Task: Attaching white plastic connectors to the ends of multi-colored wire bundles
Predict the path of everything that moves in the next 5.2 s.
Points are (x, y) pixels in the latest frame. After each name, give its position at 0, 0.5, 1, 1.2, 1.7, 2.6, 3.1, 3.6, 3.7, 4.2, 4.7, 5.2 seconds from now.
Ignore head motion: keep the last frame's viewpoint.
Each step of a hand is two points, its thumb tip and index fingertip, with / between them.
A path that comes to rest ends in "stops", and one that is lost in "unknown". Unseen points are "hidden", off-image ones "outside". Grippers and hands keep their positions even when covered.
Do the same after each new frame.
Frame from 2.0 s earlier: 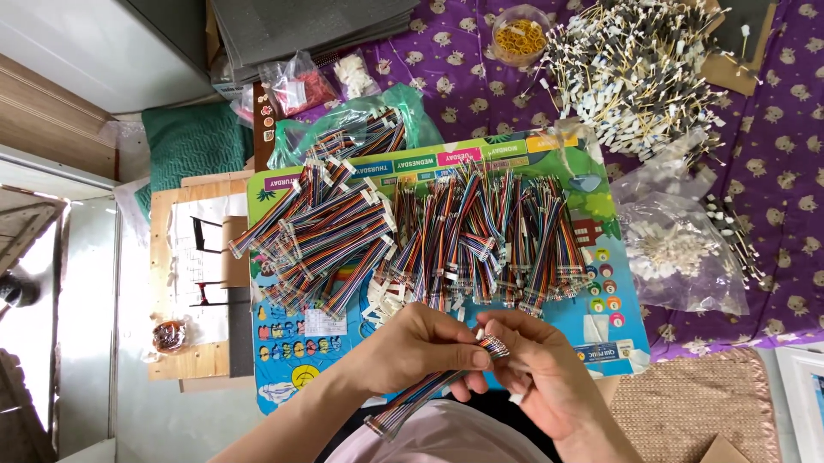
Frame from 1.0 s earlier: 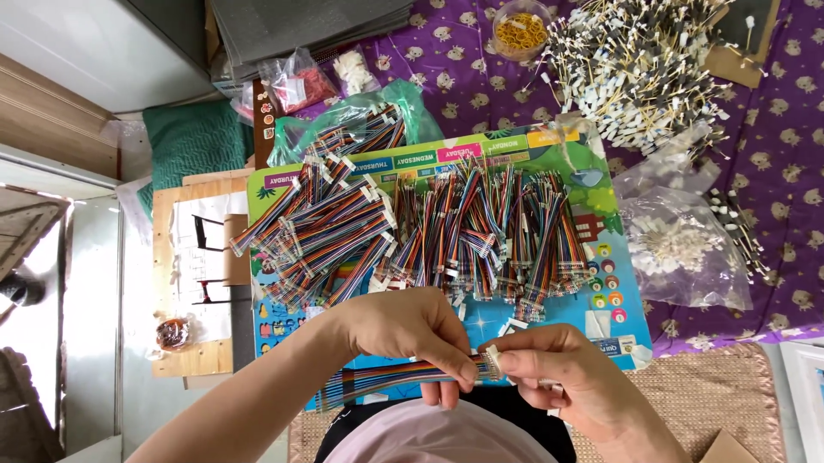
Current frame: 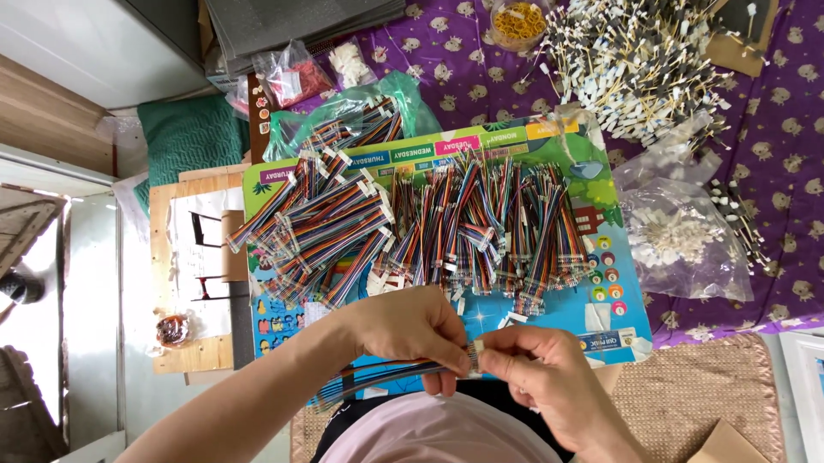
multi-colored wire bundle: (393, 373) (417, 365) (413, 336) (405, 334) (403, 311) (406, 313) (395, 332) (291, 208) (278, 207) hidden hidden hidden
multi-colored wire bundle: hidden hidden hidden hidden hidden hidden hidden hidden hidden (494, 274) (503, 293) (482, 320)
white plastic connector: (478, 356) (470, 354) (470, 332) (474, 328) (487, 323) (489, 324) (479, 331) hidden hidden hidden hidden hidden
handful of white plastic connectors: (532, 392) (517, 389) (504, 385) (508, 387) (522, 381) (525, 383) (514, 386) (517, 393) (517, 395) (521, 402) hidden hidden
left hand: (469, 371)/(458, 382) (461, 361)/(443, 382) (453, 334)/(433, 351) (453, 322)/(448, 327) (466, 339)/(466, 331) (464, 329)/(456, 339) (454, 344)/(471, 344) (344, 218)/(359, 225) (331, 208)/(327, 210) (497, 315)/(504, 335) (502, 368)/(522, 351) (482, 283)/(502, 280)
right hand: (481, 357)/(478, 353) (467, 355)/(464, 354) (475, 333)/(470, 325) (478, 330)/(475, 322) (490, 324)/(487, 320) (489, 327)/(487, 322) (482, 332)/(476, 329) (537, 305)/(538, 305) (546, 286)/(554, 299) (503, 342)/(511, 360) (499, 368)/(516, 406) (496, 381)/(471, 393)

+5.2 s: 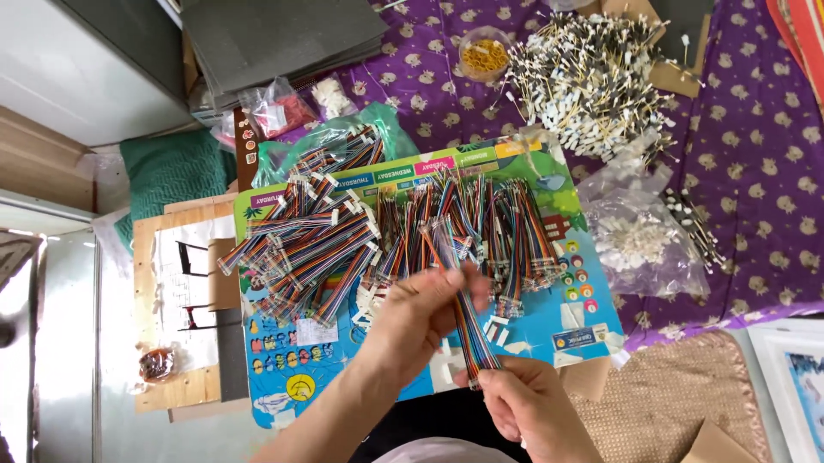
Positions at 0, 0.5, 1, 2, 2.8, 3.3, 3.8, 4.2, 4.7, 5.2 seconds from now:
multi-colored wire bundle: (463, 313) (473, 309) (474, 291) (457, 365) (438, 356) (438, 364) (428, 378) (425, 382) (412, 374) (426, 363)
handful of white plastic connectors: hidden hidden hidden hidden (528, 352) (529, 355) (519, 361) (514, 347) (507, 331) (506, 339)
left hand: (460, 275)/(478, 273) (460, 269)/(479, 266) (454, 236)/(474, 244) (499, 313)/(504, 325) (469, 305)/(476, 316) (465, 318)/(473, 334) (468, 326)/(453, 351) (469, 331)/(468, 346) (447, 333)/(454, 345) (461, 312)/(472, 314)
right hand: (480, 370)/(458, 384) (499, 367)/(476, 386) (511, 351)/(483, 371) (496, 287)/(475, 294) (478, 276)/(443, 292) (479, 286)/(517, 336) (468, 296)/(494, 329) (465, 306)/(445, 318) (500, 292)/(468, 275) (482, 298)/(467, 276)

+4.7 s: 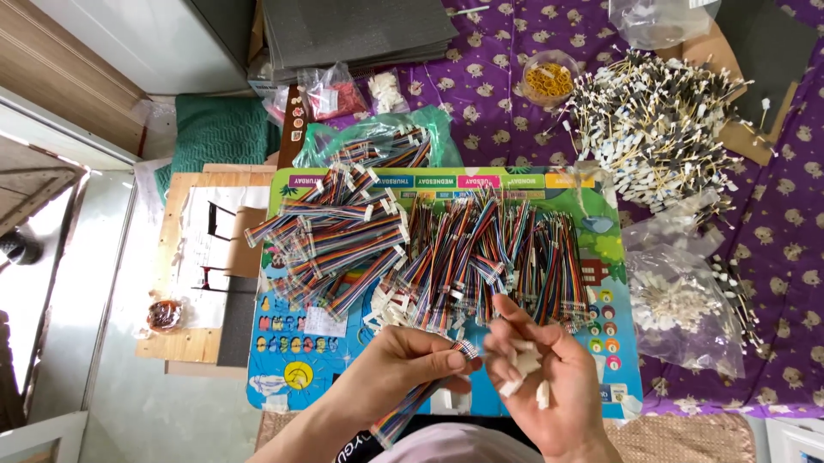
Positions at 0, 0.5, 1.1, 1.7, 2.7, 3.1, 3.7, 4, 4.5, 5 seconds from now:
multi-colored wire bundle: (418, 396) (435, 388) (430, 384) (418, 388) (415, 392) (406, 392) (405, 389) (408, 386) (408, 411) (401, 436)
white plastic connector: hidden (489, 332) (480, 351) (499, 376) (499, 384) (497, 377) (492, 370) (492, 381) (491, 398) (493, 403)
handful of white plastic connectors: (525, 373) (521, 380) (541, 418) (569, 418) (563, 413) (553, 390) (541, 381) (541, 386) (543, 401) (544, 408)
left hand: (463, 362)/(468, 376) (483, 344)/(493, 348) (481, 368)/(490, 376) (486, 389)/(484, 402) (488, 399)/(479, 409) (484, 391)/(469, 404) (490, 377)/(478, 402) (481, 379)/(473, 407) (471, 393)/(444, 405) (473, 402)/(472, 412)
right hand: (526, 330)/(495, 304) (504, 331)/(492, 304) (491, 366)/(475, 351) (507, 380)/(496, 369) (506, 387)/(500, 373) (504, 380)/(500, 367) (494, 378)/(497, 366) (488, 385)/(488, 380) (492, 397)/(485, 393) (493, 404)/(484, 395)

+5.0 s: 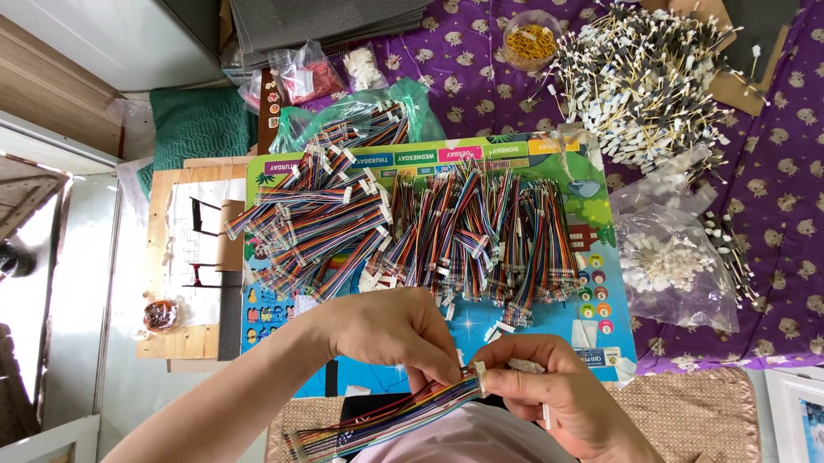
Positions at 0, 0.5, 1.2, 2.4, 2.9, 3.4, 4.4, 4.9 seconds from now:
multi-colored wire bundle: (389, 418) (409, 428) (390, 412) (396, 352) hidden hidden hidden hidden
multi-colored wire bundle: hidden hidden hidden hidden hidden (531, 265) (495, 262) (467, 310)
white plastic connector: (482, 378) (482, 379) (481, 370) (471, 334) hidden hidden hidden hidden
handful of white plastic connectors: (533, 379) (532, 381) (533, 372) (516, 348) hidden hidden hidden hidden
left hand: (458, 379)/(458, 389) (457, 381)/(456, 395) (459, 368)/(441, 384) (457, 340)/(442, 347) (398, 311)/(426, 317) (414, 236)/(423, 230) (519, 333)/(512, 355) (468, 240)/(486, 242)
right hand: (482, 379)/(473, 370) (486, 380)/(475, 372) (482, 374)/(476, 365) (473, 340)/(473, 331) (481, 336)/(473, 327) (534, 310)/(541, 311) (509, 340)/(513, 369) (481, 380)/(514, 425)

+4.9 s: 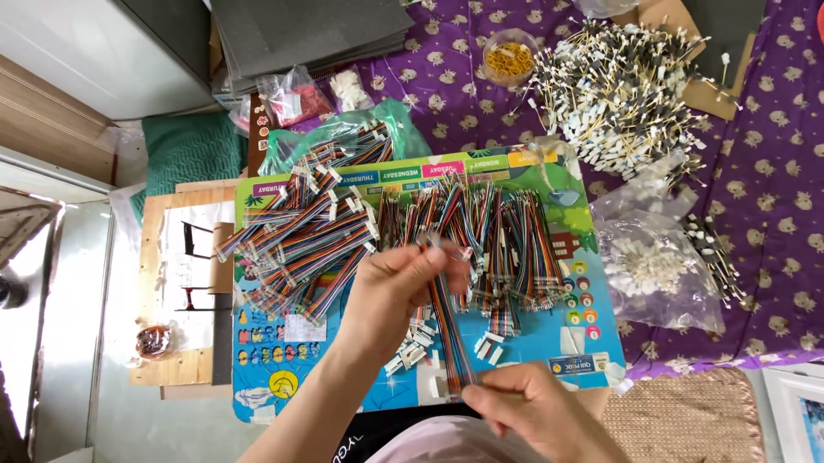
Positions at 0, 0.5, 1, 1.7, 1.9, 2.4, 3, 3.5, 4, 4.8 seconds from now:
multi-colored wire bundle: (447, 322) (438, 376) (429, 377) (427, 368) (421, 372) (395, 362) (391, 360) (391, 372) (390, 374) (409, 344)
white plastic connector: hidden hidden hidden (463, 318) (473, 342) (477, 345) (479, 354) (475, 344) (474, 348) (463, 338)
handful of white plastic connectors: hidden (531, 376) (517, 376) (497, 360) (513, 373) (530, 379) (526, 364) (523, 352) (522, 353) (511, 347)
left hand: (443, 253)/(461, 254) (477, 337)/(482, 347) (471, 332)/(476, 342) (464, 343)/(473, 354) (465, 362)/(470, 377) (455, 356)/(457, 369) (455, 360)/(446, 375) (464, 355)/(446, 377) (457, 353)/(454, 380) (448, 342)/(433, 359)
right hand: (464, 390)/(498, 434) (488, 304)/(508, 344) (480, 308)/(475, 316) (476, 325)/(460, 312) (481, 342)/(452, 340) (485, 351)/(472, 339) (486, 357)/(479, 346) (474, 348)/(474, 341) (475, 354)/(472, 345) (467, 341)/(463, 330)

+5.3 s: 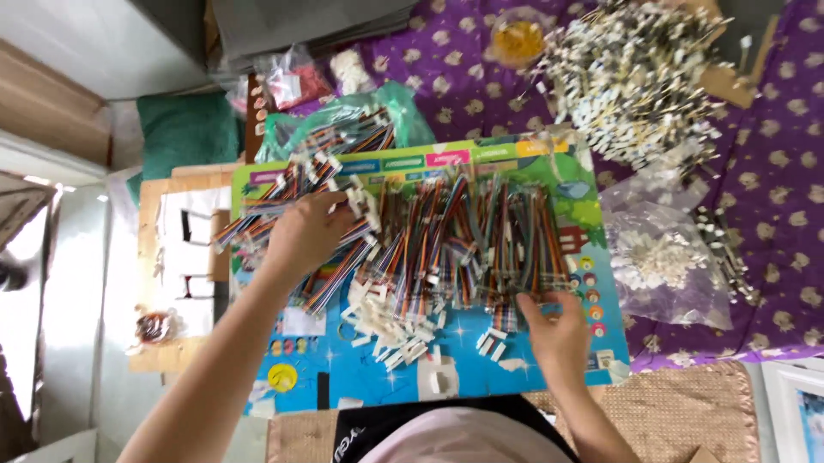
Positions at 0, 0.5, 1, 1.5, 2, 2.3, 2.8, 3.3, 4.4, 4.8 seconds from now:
multi-colored wire bundle: (530, 255) (499, 275) (508, 278) (459, 312) (459, 388) (454, 388) (454, 392) (420, 397) (400, 378) (399, 380)
left hand: (350, 213)/(345, 196) (514, 318)/(533, 326) (508, 344)/(522, 344) (444, 242)/(465, 238) (502, 345)/(508, 354) (499, 346)/(507, 348) (503, 343)/(505, 363) (476, 364)/(480, 372) (469, 378)/(469, 388) (468, 379)/(467, 392)
right hand: (523, 299)/(540, 300) (525, 346)/(515, 354) (506, 351)/(499, 376) (483, 387)/(516, 432) (512, 305)/(486, 318) (533, 304)/(486, 321) (499, 309)/(497, 334) (500, 339)/(491, 327) (495, 365)/(484, 353) (498, 365)/(484, 356)

